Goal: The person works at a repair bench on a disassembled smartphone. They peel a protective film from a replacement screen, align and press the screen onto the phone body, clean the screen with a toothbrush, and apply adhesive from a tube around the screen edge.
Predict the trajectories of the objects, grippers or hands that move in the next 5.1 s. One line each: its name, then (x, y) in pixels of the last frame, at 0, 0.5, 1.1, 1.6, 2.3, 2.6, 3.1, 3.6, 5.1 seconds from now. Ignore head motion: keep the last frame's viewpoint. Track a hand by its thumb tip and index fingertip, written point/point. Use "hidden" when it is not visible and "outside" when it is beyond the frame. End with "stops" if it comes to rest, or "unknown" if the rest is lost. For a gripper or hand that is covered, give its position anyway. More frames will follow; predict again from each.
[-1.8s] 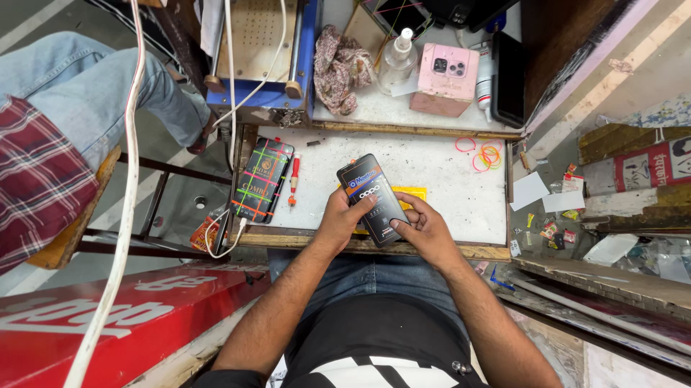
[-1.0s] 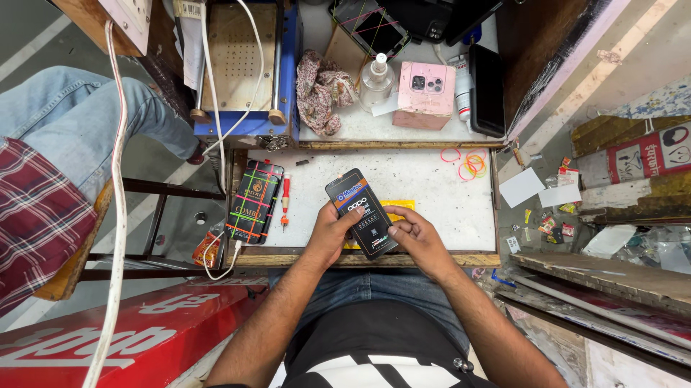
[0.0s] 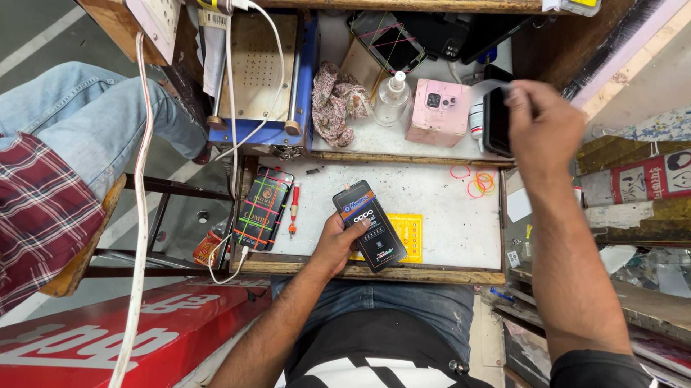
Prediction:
Oppo replacement screen with gold back: (369, 224) (376, 225) (377, 197) stops
clear plastic film strip: (488, 86) (536, 29) (431, 190) (437, 208) (396, 256) (422, 244) (402, 235) (398, 234) (401, 223)
left hand: (373, 216)/(376, 207) (382, 220)/(366, 189) (400, 219)/(403, 195) (399, 223)/(407, 209) (404, 231)/(415, 208) (415, 244)/(421, 220) (405, 218)/(417, 204) (396, 201)/(402, 192) (380, 214)/(381, 206)
right hand: (516, 88)/(513, 85) (571, 69)/(576, 76) (463, 200)/(466, 195) (470, 227)/(475, 224) (436, 237)/(433, 233) (435, 234)/(432, 230) (420, 240)/(418, 231) (405, 240)/(407, 231) (422, 235)/(416, 215)

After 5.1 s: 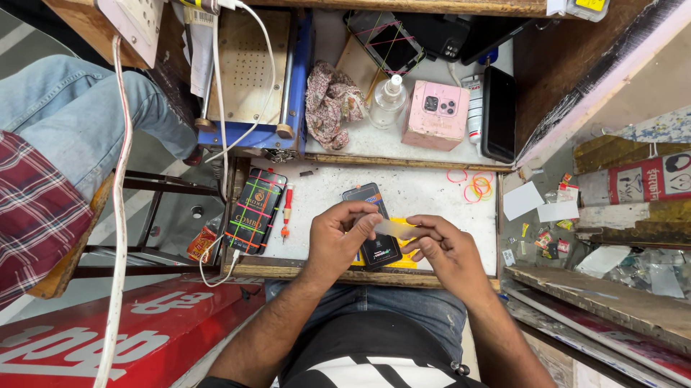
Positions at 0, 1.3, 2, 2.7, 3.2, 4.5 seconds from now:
left hand: (374, 219)/(375, 211) (368, 236)/(373, 229) (365, 238)/(371, 231) (350, 235)/(350, 226) (333, 229)/(332, 220) (275, 212)/(250, 184)
right hand: (416, 241)/(411, 221) outside (528, 15)/outside (517, 36)/outside (513, 70)/(516, 13) (422, 352)/(404, 338)

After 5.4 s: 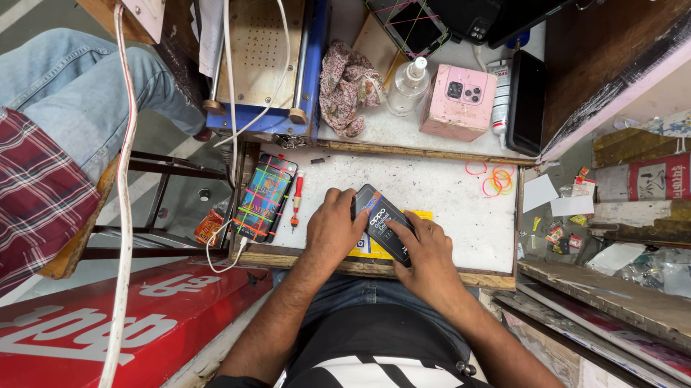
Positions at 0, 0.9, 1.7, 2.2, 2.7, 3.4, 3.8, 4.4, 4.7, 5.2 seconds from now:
Oppo replacement screen with gold back: (384, 223) (380, 217) (391, 223) (387, 227) (379, 241) (376, 230) (378, 230) (374, 234) (378, 229) (358, 224)
disassembled phone body: hidden hidden hidden (398, 222) (399, 227) (374, 209) (374, 209) (367, 244) (361, 273) (337, 287)
yellow Meetoo packet: (375, 246) (375, 246) (375, 246) (375, 246) (375, 246) (375, 246) (375, 246) (375, 246) (375, 246) (405, 235)
left hand: (366, 211)/(352, 192) (362, 231)/(356, 185) (380, 212)/(370, 175) (385, 223)/(367, 177) (368, 222)/(361, 205) (342, 215)/(347, 217) (348, 203)/(352, 218) (336, 197)/(358, 197) (344, 204)/(358, 199) (327, 210)/(328, 223)
right hand: (397, 266)/(390, 221) (392, 249)/(396, 196) (409, 229)/(380, 209) (412, 228)/(391, 205) (419, 226)/(380, 223) (439, 210)/(425, 199) (406, 255)/(414, 209) (389, 248)/(406, 193) (391, 243)/(409, 199) (414, 251)/(416, 202)

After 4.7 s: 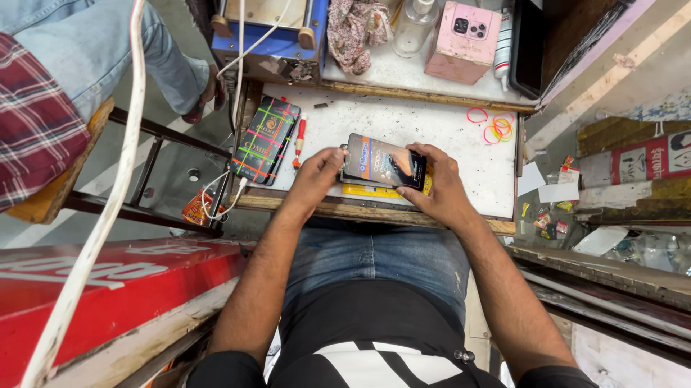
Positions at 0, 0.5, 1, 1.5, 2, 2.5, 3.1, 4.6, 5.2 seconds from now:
Oppo replacement screen with gold back: (383, 164) (360, 166) (335, 164) (365, 170) (362, 168) (364, 160) (445, 175) stops
disassembled phone body: (373, 181) (359, 149) (359, 149) (359, 149) (362, 159) (363, 166) (370, 154) (370, 169) (370, 169)
yellow Meetoo packet: (378, 191) (408, 179) (491, 181) (443, 170) (446, 152) stops
floral cloth rag: (356, 32) (356, 32) (356, 32) (356, 32) (356, 32) (356, 32) (356, 32) (356, 32) (361, 130)
left hand: (349, 139)/(361, 142) (329, 154)/(330, 167) (294, 159)/(299, 165) (335, 158)/(329, 177) (334, 155)/(339, 161) (326, 154)/(330, 152) (345, 175)/(331, 150) (349, 93)/(344, 66) (351, 162)/(359, 136)
right hand: (393, 188)/(414, 137) (415, 201)/(418, 148) (504, 218)/(506, 218) (456, 202)/(464, 186) (374, 198)/(375, 150) (368, 190)/(370, 125) (429, 203)/(477, 133) (380, 227)/(375, 213) (377, 223)/(394, 187)

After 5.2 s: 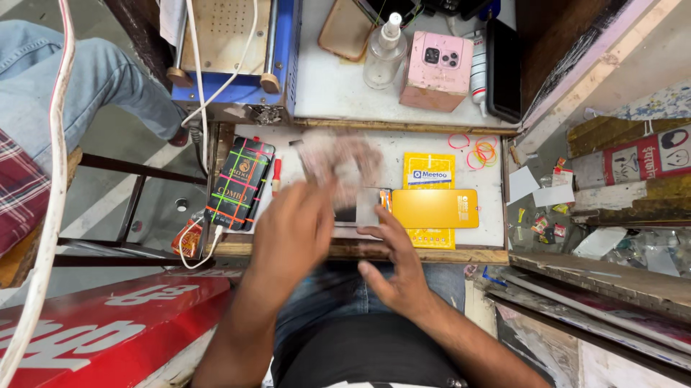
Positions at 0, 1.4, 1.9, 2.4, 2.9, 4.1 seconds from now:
disassembled phone body: (356, 212) (353, 208) (363, 209) (313, 201) (344, 207) (343, 205)
floral cloth rag: (339, 165) (336, 189) (354, 187) (380, 192) (310, 183) (321, 221)
left hand: (328, 205)/(334, 179) (332, 190)/(341, 185) (349, 189)/(356, 186) (371, 188)/(382, 186) (309, 190)/(305, 180) (324, 239)/(330, 227)
right hand: (361, 265)/(376, 227) (327, 268)/(323, 240) (328, 269)/(324, 241) (330, 269)/(327, 243) (328, 265)/(323, 237) (370, 233)/(365, 195)

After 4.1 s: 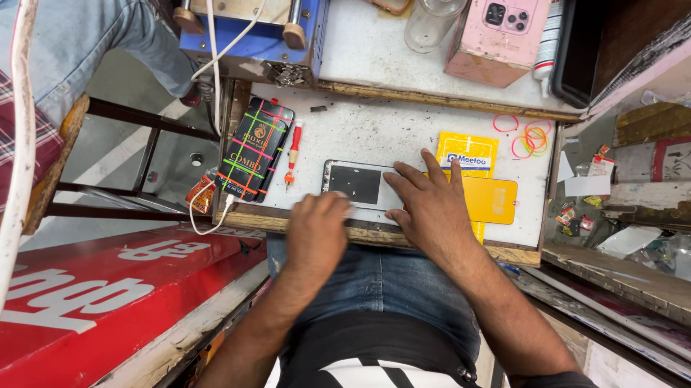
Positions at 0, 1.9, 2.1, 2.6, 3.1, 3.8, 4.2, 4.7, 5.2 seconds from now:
floral cloth rag: (338, 197) (361, 47) stops
white toothbrush: hidden hidden outside (483, 206) (311, 195) (316, 193) (316, 202) stops
left hand: (340, 217)/(348, 205) (325, 207)/(326, 196) (324, 209)/(325, 199) (360, 259)/(355, 224) (301, 233)/(301, 200) (310, 238)/(307, 203) stops

